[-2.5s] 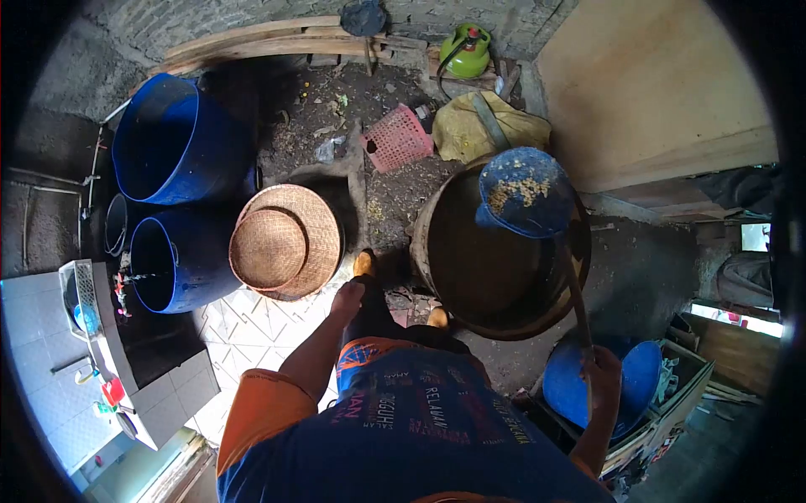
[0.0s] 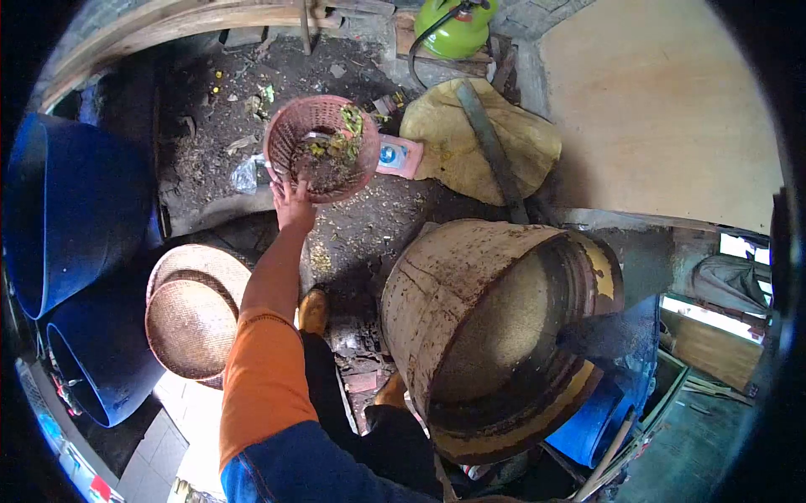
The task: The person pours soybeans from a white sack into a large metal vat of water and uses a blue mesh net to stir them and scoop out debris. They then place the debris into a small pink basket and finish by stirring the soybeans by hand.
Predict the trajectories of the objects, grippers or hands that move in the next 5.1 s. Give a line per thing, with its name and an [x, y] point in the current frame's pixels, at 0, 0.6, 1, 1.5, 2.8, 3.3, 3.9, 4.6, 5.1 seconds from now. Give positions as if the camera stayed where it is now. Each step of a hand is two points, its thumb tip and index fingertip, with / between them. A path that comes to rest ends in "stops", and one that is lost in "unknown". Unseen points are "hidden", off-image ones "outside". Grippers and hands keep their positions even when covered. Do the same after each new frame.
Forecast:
blue mesh net with long handle: [617, 350] [512, 184] [265, 139] [302, 143] [293, 167] [286, 170] [497, 460] [55, 386] hidden
left hand: [309, 198]/[302, 173] [287, 229]/[332, 205] [171, 197]/[187, 165] [212, 315]/[206, 295] [268, 453]/[264, 446] [263, 468]/[257, 456] outside outside/[312, 487] outside
right hand: outside [589, 477]/[586, 456] [476, 440]/[454, 430] [344, 310]/[337, 323] [339, 314]/[335, 339] [372, 387]/[363, 406] [468, 458]/[460, 470] outside/[444, 489] outside

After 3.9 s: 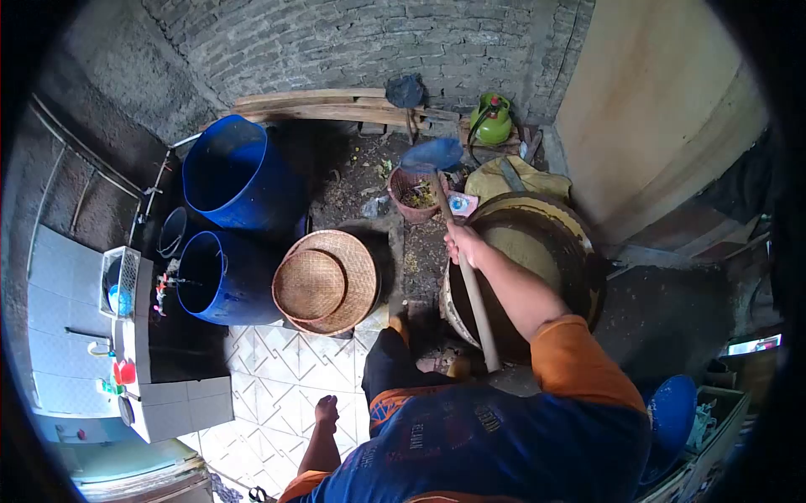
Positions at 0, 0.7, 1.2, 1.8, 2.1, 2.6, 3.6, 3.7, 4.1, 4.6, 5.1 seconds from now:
blue mesh net with long handle: [432, 155] [356, 141] [393, 103] [349, 192] [351, 212] [354, 212] [356, 223] [357, 222] [352, 226] stops
left hand: [334, 393]/[332, 392] [365, 342]/[364, 338] [482, 345]/[464, 320] [393, 352]/[389, 353] [391, 361]/[385, 362] stops
right hand: [448, 218]/[448, 235] [430, 264]/[443, 258] [442, 280]/[452, 275] [541, 308]/[540, 316] [536, 299]/[527, 302] [476, 275]/[486, 277] [525, 285]/[529, 277] [533, 295]/[539, 286] [504, 318]/[507, 324] [466, 312]/[465, 300] [526, 281]/[531, 276]

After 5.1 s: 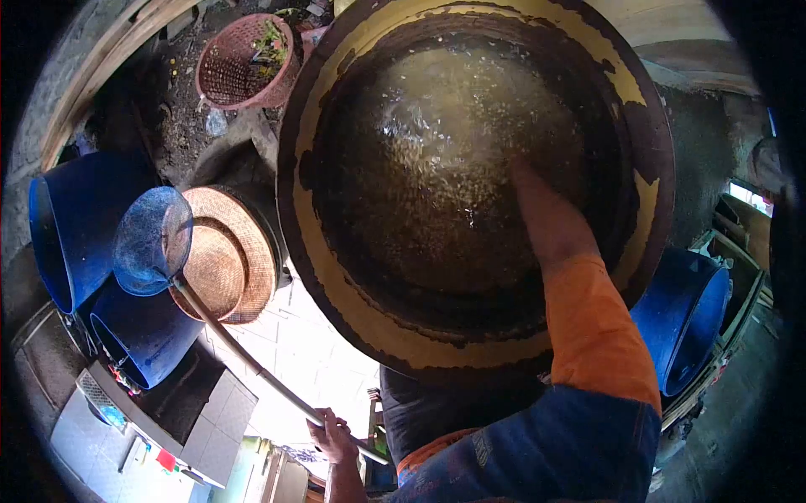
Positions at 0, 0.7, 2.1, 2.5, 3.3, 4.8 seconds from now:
blue mesh net with long handle: [152, 241] [149, 259] [148, 253] [159, 240] [134, 258] hidden
left hand: [328, 408]/[324, 410] [328, 412]/[323, 413] [328, 411]/[323, 412] [330, 408]/[326, 409] [328, 417]/[322, 417] [396, 477]/[384, 471]
right hand: [495, 135]/[501, 123] [368, 178]/[364, 157] [394, 164]/[397, 141] [464, 130]/[469, 112] [432, 224]/[444, 203] [485, 429]/[474, 369]

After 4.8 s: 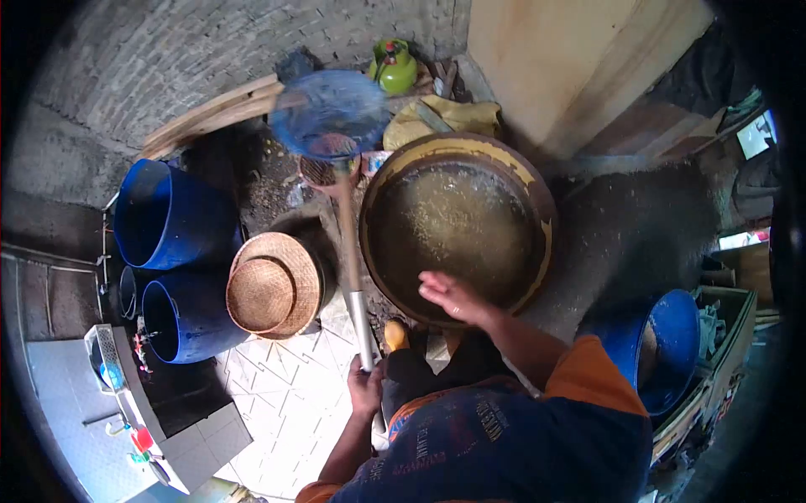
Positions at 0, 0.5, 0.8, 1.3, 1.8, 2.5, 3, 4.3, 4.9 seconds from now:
blue mesh net with long handle: [330, 114] [399, 27] [442, 109] [473, 258] [497, 274] [503, 226] [470, 200] [477, 222] [495, 265]
left hand: [381, 361]/[375, 355] [436, 339]/[414, 312] [382, 368]/[368, 362] [387, 388]/[378, 387] [390, 389]/[380, 387] [389, 393]/[379, 383] [383, 398]/[376, 397] [390, 396]/[384, 395] [390, 401]/[384, 399]
right hand: [425, 286]/[424, 273] [468, 215]/[471, 218] [538, 267]/[538, 270] [559, 339]/[556, 348] [556, 334]/[552, 346] [548, 291]/[547, 294] [523, 257]/[524, 259] [600, 260]/[600, 249] [599, 278]/[597, 267]

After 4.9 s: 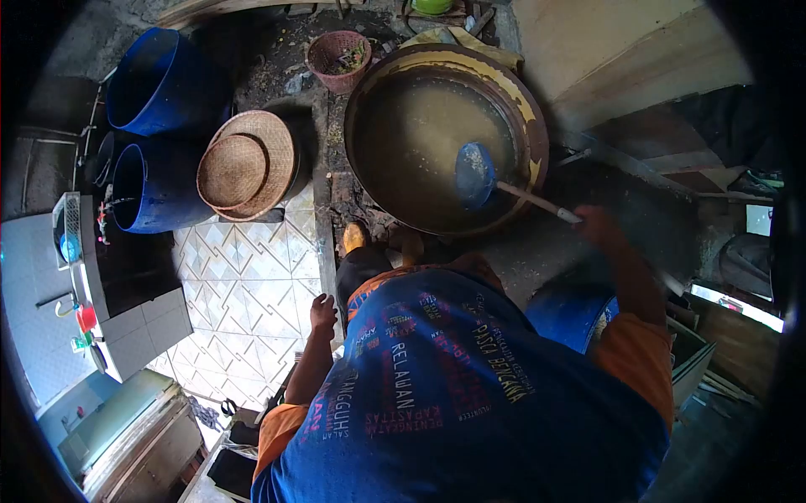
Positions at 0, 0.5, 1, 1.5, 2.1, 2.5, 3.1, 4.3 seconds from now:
blue mesh net with long handle: [475, 175] [428, 170] [405, 138] [423, 94] [457, 106] [472, 181] [489, 139] [396, 102]
right hand: [577, 225]/[577, 214] [529, 233]/[529, 222] [472, 217]/[474, 215] [460, 165]/[460, 170] [503, 223]/[503, 224] [520, 285]/[516, 283] [518, 213]/[518, 217] [481, 196]/[483, 191]

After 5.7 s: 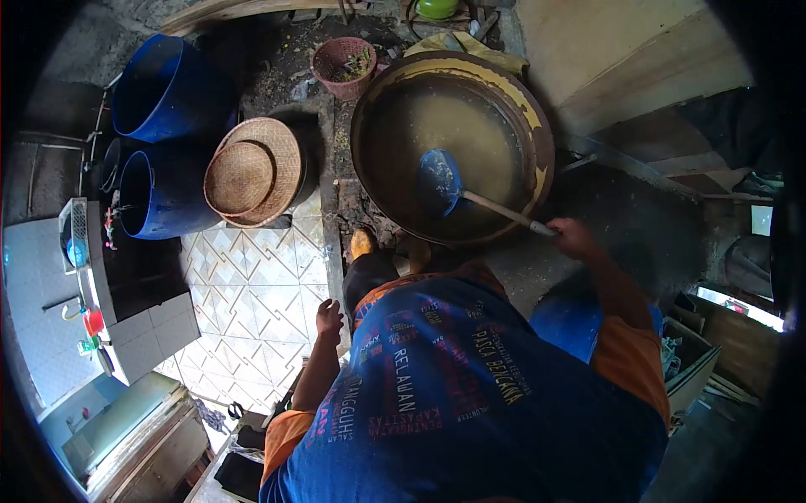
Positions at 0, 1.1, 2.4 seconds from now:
blue mesh net with long handle: [440, 181] [427, 99] [497, 157]
right hand: [552, 237]/[550, 226] [474, 179]/[474, 183] [527, 233]/[523, 234]

